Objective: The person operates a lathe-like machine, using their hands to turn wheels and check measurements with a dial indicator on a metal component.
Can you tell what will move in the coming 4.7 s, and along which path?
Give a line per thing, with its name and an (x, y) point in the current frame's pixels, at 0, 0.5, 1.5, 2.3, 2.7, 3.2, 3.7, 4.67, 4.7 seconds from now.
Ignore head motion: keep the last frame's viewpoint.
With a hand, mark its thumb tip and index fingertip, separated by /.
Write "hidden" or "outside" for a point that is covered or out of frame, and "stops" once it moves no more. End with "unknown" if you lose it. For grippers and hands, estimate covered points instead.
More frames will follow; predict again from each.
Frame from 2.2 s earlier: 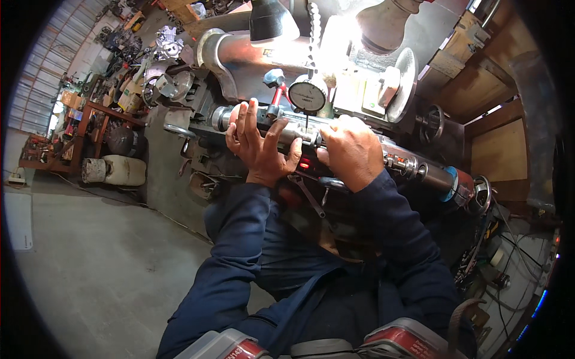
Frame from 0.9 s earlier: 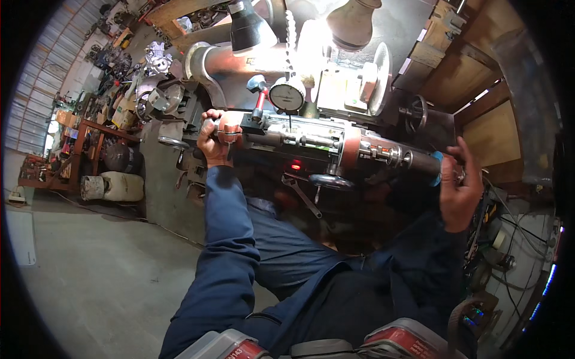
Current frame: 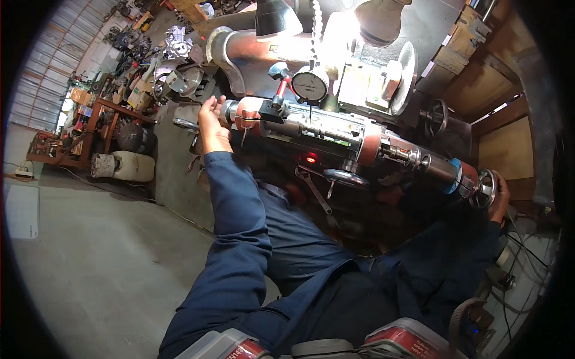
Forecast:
round steel adjustment knob: (227, 111) (228, 111) (237, 112) (228, 111) (228, 111) (240, 111) (239, 112) stops
left hand: (209, 96)/(213, 97) (214, 89)/(225, 94) (229, 102)/(239, 101) (305, 133)/(301, 116) (305, 127)/(301, 116) (232, 95)/(242, 99) (230, 103)/(233, 93) (218, 95)/(223, 96) (218, 95)/(223, 95)
right hand: (492, 177)/(492, 172) (482, 204)/(483, 200) (332, 147)/(340, 121) (332, 144)/(332, 123) (332, 144)/(333, 124) (336, 144)/(337, 122) (460, 171)/(476, 148) (498, 179)/(496, 175) (495, 181)/(493, 176)

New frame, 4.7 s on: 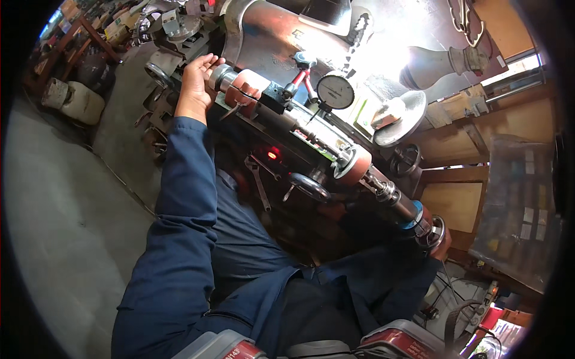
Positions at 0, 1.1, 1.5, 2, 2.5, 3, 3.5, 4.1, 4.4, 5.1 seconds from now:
left hand: (209, 54)/(213, 56) (232, 42)/(238, 71) (228, 63)/(232, 71) (221, 67)/(231, 70) (281, 127)/(281, 103) (295, 129)/(295, 103) (257, 92)/(239, 67) (215, 68)/(234, 53) (228, 64)/(232, 65) (203, 56)/(205, 58)
right hand: (439, 225)/(438, 221) (448, 232)/(449, 227) (359, 154)/(375, 131) (311, 148)/(325, 138) (312, 148)/(324, 138) (314, 148)/(327, 134) (314, 149)/(326, 137) (425, 203)/(443, 188) (454, 235)/(458, 231) (436, 227)/(435, 221)

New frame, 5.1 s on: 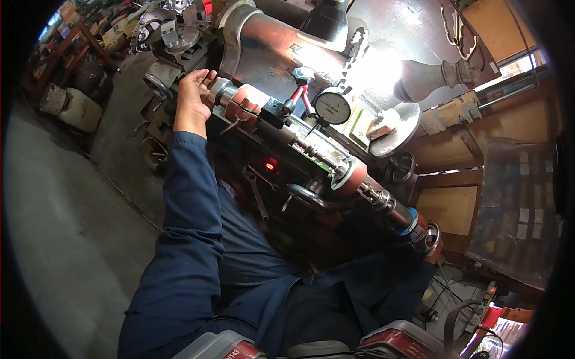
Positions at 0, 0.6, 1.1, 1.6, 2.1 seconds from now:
left hand: (202, 69)/(204, 70) (208, 63)/(215, 67) (207, 61)/(213, 67) (235, 60)/(233, 85) (225, 78)/(229, 86)
right hand: (431, 232)/(430, 226) (427, 253)/(426, 249) (445, 233)/(440, 232) (429, 239)/(429, 236) (355, 180)/(373, 156)

